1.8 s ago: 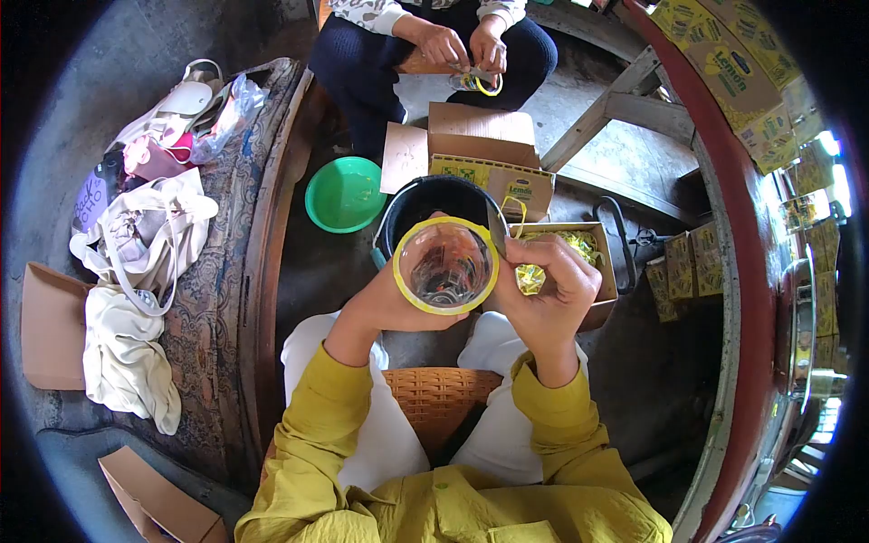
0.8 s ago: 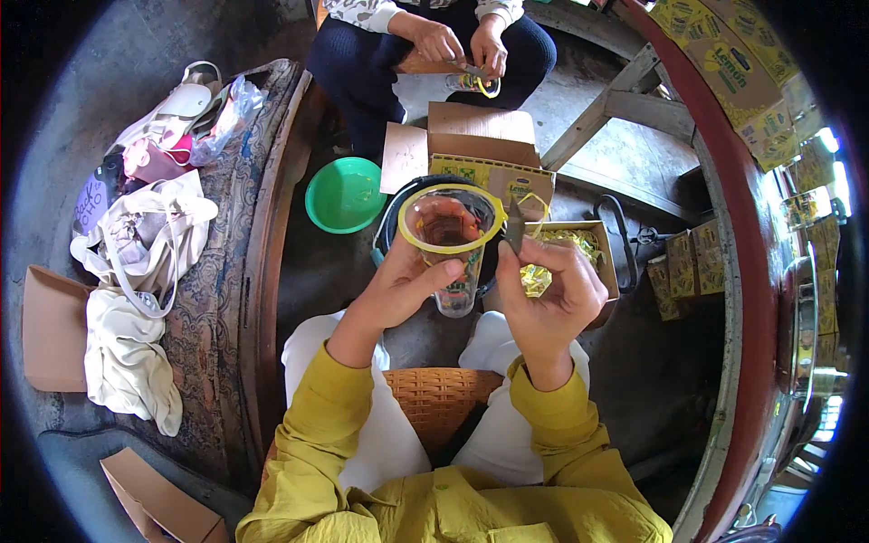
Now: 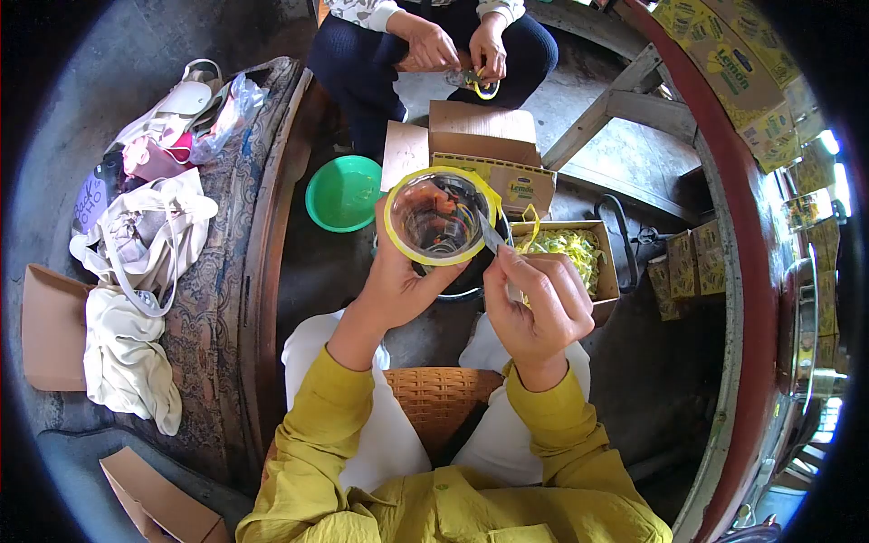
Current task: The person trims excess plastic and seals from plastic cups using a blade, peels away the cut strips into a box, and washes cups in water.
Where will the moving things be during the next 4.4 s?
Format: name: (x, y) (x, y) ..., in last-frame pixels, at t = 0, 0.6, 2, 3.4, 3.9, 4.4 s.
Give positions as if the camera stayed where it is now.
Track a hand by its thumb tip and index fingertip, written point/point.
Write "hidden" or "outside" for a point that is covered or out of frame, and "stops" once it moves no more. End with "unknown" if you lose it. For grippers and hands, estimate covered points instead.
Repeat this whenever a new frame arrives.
clear plastic cup with yellow rim: (437, 220) (464, 233) (450, 226) (454, 230) (463, 237) (469, 239)
flat metal blade: (490, 233) (522, 230) (515, 234) (522, 231) (529, 226) (530, 227)
left hand: (469, 261)/(424, 189) (488, 278)/(448, 201) (480, 269)/(438, 191) (480, 277)/(444, 193) (487, 288)/(450, 198) (488, 287)/(457, 201)
right hand: (503, 254)/(507, 253) (519, 239)/(531, 236) (507, 256)/(521, 255) (516, 251)/(530, 249) stops

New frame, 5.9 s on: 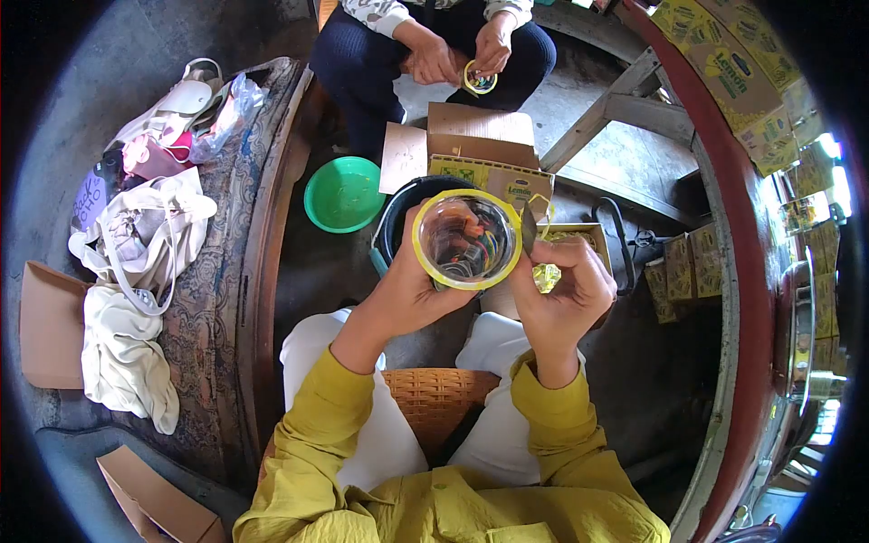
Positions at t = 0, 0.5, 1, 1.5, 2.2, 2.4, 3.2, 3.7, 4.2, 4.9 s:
clear plastic cup with yellow rim: (467, 240) (468, 252) (468, 257) (451, 247) (461, 260) (461, 263) (460, 245) (446, 244) (445, 253) (451, 257)
flat metal blade: (528, 228) (526, 230) (531, 227) (520, 235) (520, 232) (520, 231) (516, 234) (501, 238) (511, 233) (505, 240)
left hand: (483, 287)/(463, 205) (480, 300)/(470, 215) (479, 309)/(477, 227) (479, 303)/(461, 213) (482, 312)/(477, 231) (479, 315)/(482, 238) (484, 291)/(476, 215) (473, 279)/(459, 210) (471, 297)/(459, 214) (480, 295)/(465, 224)
right hand: (518, 249)/(534, 249) (521, 249)/(535, 247) (522, 248)/(538, 244) (512, 257)/(531, 258) (512, 255)/(527, 252) (510, 253)/(527, 251) (512, 253)/(528, 254) (496, 253)/(512, 258) (503, 252)/(520, 256) (494, 257)/(512, 259)

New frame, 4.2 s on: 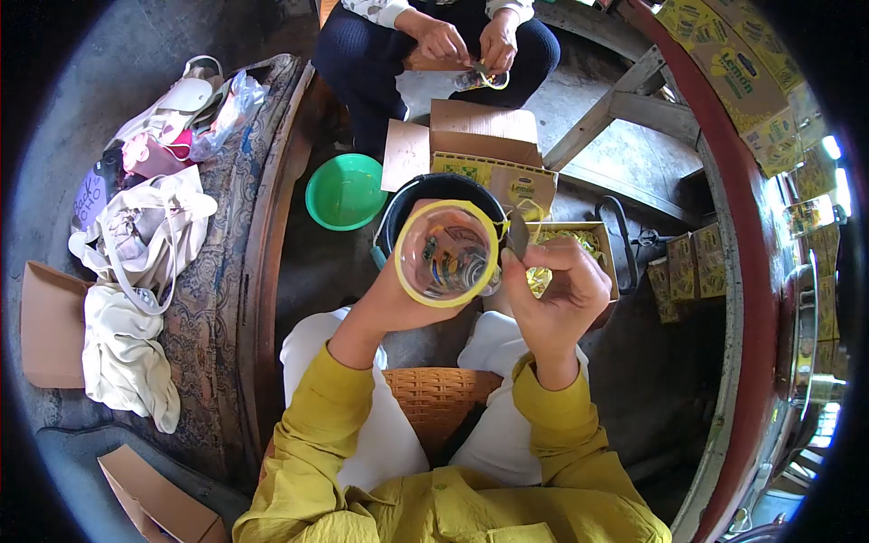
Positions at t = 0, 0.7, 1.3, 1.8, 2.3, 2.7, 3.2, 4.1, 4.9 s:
left hand: (475, 299)/(463, 214) (484, 297)/(469, 224) (481, 293)/(457, 221) (479, 292)/(466, 217) (470, 311)/(473, 230) (473, 313)/(474, 232) (472, 305)/(462, 220) (481, 282)/(461, 200) (480, 295)/(467, 209)

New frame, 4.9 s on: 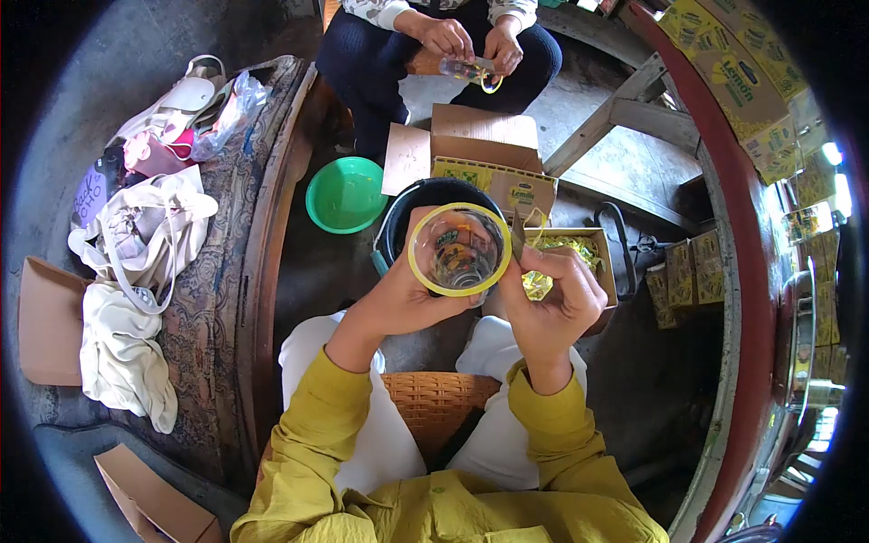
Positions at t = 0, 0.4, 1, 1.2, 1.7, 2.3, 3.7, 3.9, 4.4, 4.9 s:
clear plastic cup with yellow rim: (459, 252) (455, 245) (459, 260) (456, 261) (440, 252) (455, 264) (419, 235) (406, 228) (397, 206) (392, 199)
flat metal blade: (517, 235) (513, 236) (518, 234) (513, 238) (504, 247) (508, 240) (560, 267) (551, 269) (537, 291) hidden
left hand: (481, 300)/(470, 215) (484, 295)/(465, 212) (478, 306)/(469, 219) (472, 310)/(471, 225) (466, 302)/(458, 219) (467, 313)/(472, 231) (427, 259)/(429, 198) (418, 251)/(414, 192) (413, 225)/(399, 175) (408, 221)/(392, 177)
right hand: (509, 254)/(526, 254) (506, 256)/(520, 255) (507, 258)/(523, 254) (503, 260)/(522, 258) (502, 263)/(513, 262) (502, 258)/(516, 256) (564, 282)/(565, 258) (560, 272)/(554, 253) (533, 285)/(529, 282) (449, 333)/(442, 325)

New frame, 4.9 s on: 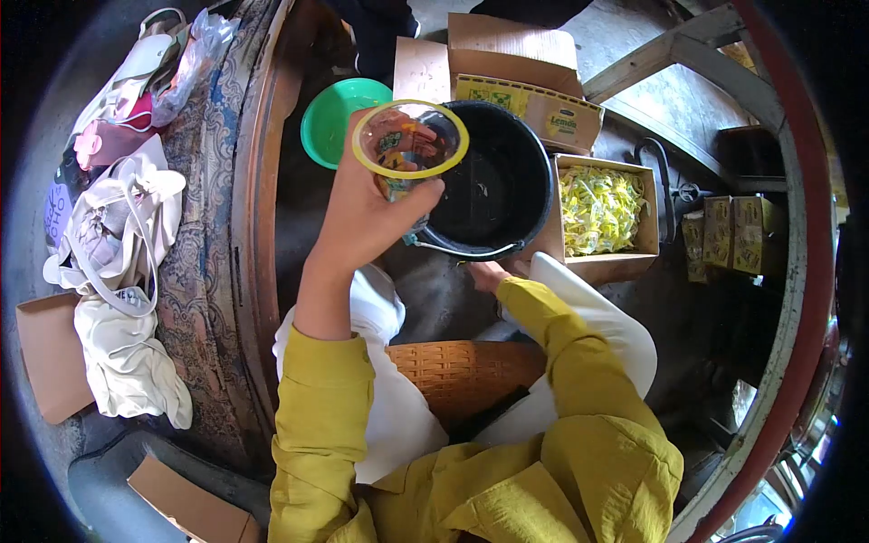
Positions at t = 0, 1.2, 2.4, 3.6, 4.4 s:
clear plastic cup with yellow rim: (410, 153) (410, 153) (438, 157) (455, 168) (462, 190)
flat metal blade: hidden hidden hidden (547, 211) (565, 228)
thin yellow plastic strip: (464, 266) (603, 247) hidden hidden hidden
left hand: (438, 189)/(408, 119) (439, 185)/(412, 120) (457, 195)/(434, 118) (468, 199)/(446, 141) (466, 188)/(462, 199)
right hand: (476, 280)/(468, 269) (607, 244)/(579, 230) (466, 215)/(467, 216) (550, 210)/(581, 173) (577, 234)/(592, 199)

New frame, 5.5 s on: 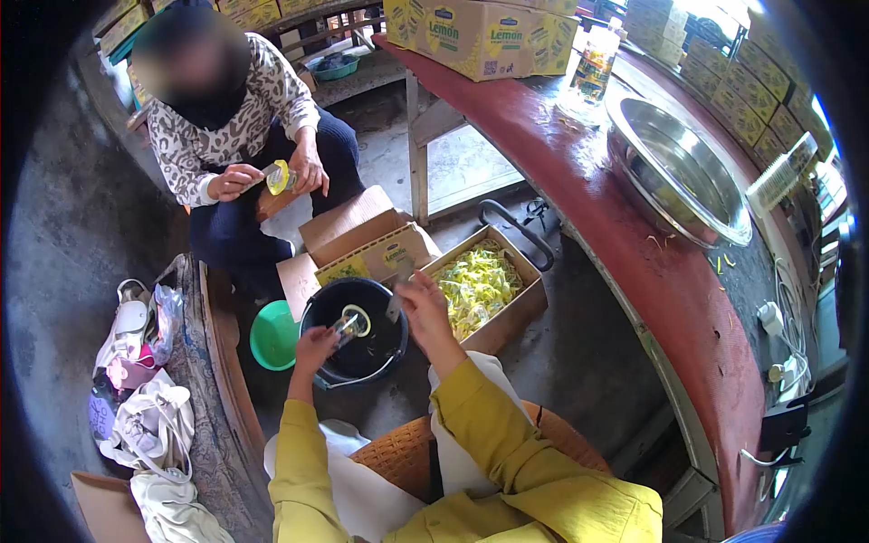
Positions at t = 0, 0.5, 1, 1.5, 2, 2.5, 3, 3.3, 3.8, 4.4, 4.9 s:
clear plastic cup with yellow rim: (346, 327) (469, 31) (594, 6) (593, 49) (590, 65) (592, 67) (592, 67) (592, 67) hidden hidden hidden
flat metal blade: (399, 291) (432, 305) (443, 298) hidden hidden hidden (471, 284) (471, 275) (445, 272) (451, 275) (458, 269)
open lemon-print cardboard box: (364, 247) (364, 247) (364, 247) (364, 247) (364, 247) (364, 247) (364, 247) (370, 254) (372, 258) (372, 265) (372, 272)
left hand: (337, 335)/(327, 329) (454, 5)/outside outside (611, 90)/(578, 57) (604, 106)/(578, 69) (445, 15)/outside (416, 239)/(404, 235) (412, 242)/(394, 221) (413, 265)/(405, 248) (393, 266)/(389, 271) (396, 280)/(394, 287)
right hand: (401, 288)/(414, 271) (438, 301)/(449, 292) (439, 299)/(448, 292) (422, 301)/(432, 291) (417, 297)/(425, 286) (430, 289)/(444, 282) (468, 281)/(486, 274) (468, 272)/(486, 264) (441, 274)/(458, 265) (449, 273)/(464, 266) (457, 267)/(474, 260)

